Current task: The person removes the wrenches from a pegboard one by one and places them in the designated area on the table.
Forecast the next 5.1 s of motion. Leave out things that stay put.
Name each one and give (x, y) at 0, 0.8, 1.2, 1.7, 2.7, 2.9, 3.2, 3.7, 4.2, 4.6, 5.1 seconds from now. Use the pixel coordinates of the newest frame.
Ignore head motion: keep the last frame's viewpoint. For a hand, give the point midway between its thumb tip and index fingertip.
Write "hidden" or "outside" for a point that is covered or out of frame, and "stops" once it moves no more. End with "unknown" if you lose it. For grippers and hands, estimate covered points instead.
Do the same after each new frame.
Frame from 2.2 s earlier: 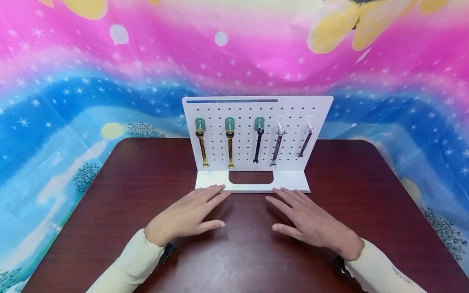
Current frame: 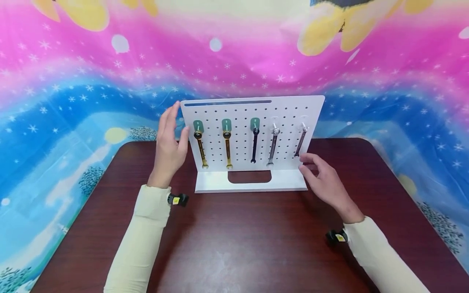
small silver wrench: (300, 142) (300, 142) (299, 146) (304, 150) (310, 148) (319, 147) (328, 150) (321, 166) (314, 174) (313, 177) (312, 177)
left hand: (186, 114) (192, 106) stops
right hand: (303, 161) (299, 152) (297, 155) (304, 158) (311, 155) (319, 154) (329, 157) (324, 171) (318, 178) (317, 180) (316, 181)

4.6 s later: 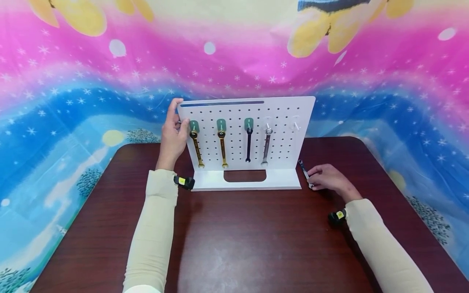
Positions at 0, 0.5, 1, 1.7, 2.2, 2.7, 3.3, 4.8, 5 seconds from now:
large silver wrench: (267, 146) (267, 146) (267, 146) (267, 146) (264, 147) (267, 152) (270, 156) (297, 172) (305, 171)
right hand: (310, 178) (309, 179) (310, 176) (280, 158) (267, 152) (268, 156) (271, 153) (298, 165) (306, 165)

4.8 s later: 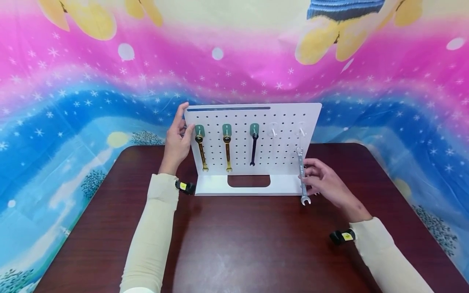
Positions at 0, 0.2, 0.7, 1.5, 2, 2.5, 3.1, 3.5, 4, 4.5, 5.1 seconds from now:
large silver wrench: (303, 177) (311, 177) (319, 179) stops
right hand: (303, 170) (311, 171) (320, 173) (318, 176) (319, 177) (319, 177) (297, 168) (273, 162) (258, 157) (255, 162) (257, 163)

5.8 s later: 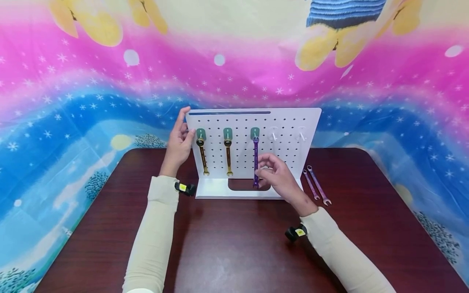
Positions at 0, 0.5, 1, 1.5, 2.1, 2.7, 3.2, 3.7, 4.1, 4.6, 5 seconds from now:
purple wrench: (256, 162) (257, 161) (267, 164) (288, 176) (314, 179) (325, 184) (323, 185) (323, 185) (324, 186) hidden hidden
right hand: (258, 166) (260, 165) (270, 169) (292, 180) (318, 181) (330, 185) (328, 186) (328, 187) (329, 187) (315, 178) (290, 176)

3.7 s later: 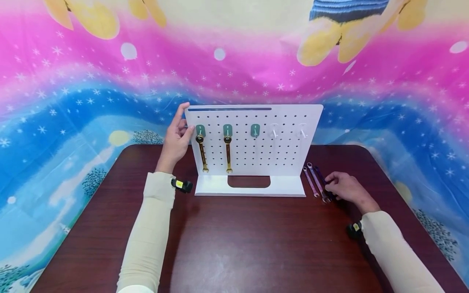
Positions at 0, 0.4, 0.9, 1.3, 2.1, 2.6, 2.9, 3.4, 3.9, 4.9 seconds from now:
gold wrench: (229, 155) (229, 155) (229, 155) (229, 155) (229, 155) (229, 155) (225, 157) (228, 162) (229, 164) (239, 163)
right hand: (328, 185) (329, 184) (315, 176) (290, 174) (245, 163) (232, 163) (227, 165) (229, 170) (231, 171) (240, 168)

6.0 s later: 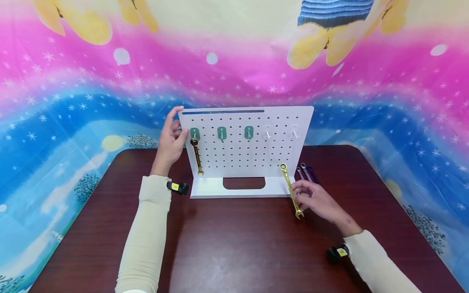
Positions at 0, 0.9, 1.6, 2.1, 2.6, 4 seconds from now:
gold wrench: (292, 191) (328, 184) stops
right hand: (294, 194) (331, 185) (329, 185) (330, 185) (329, 182) (219, 166)

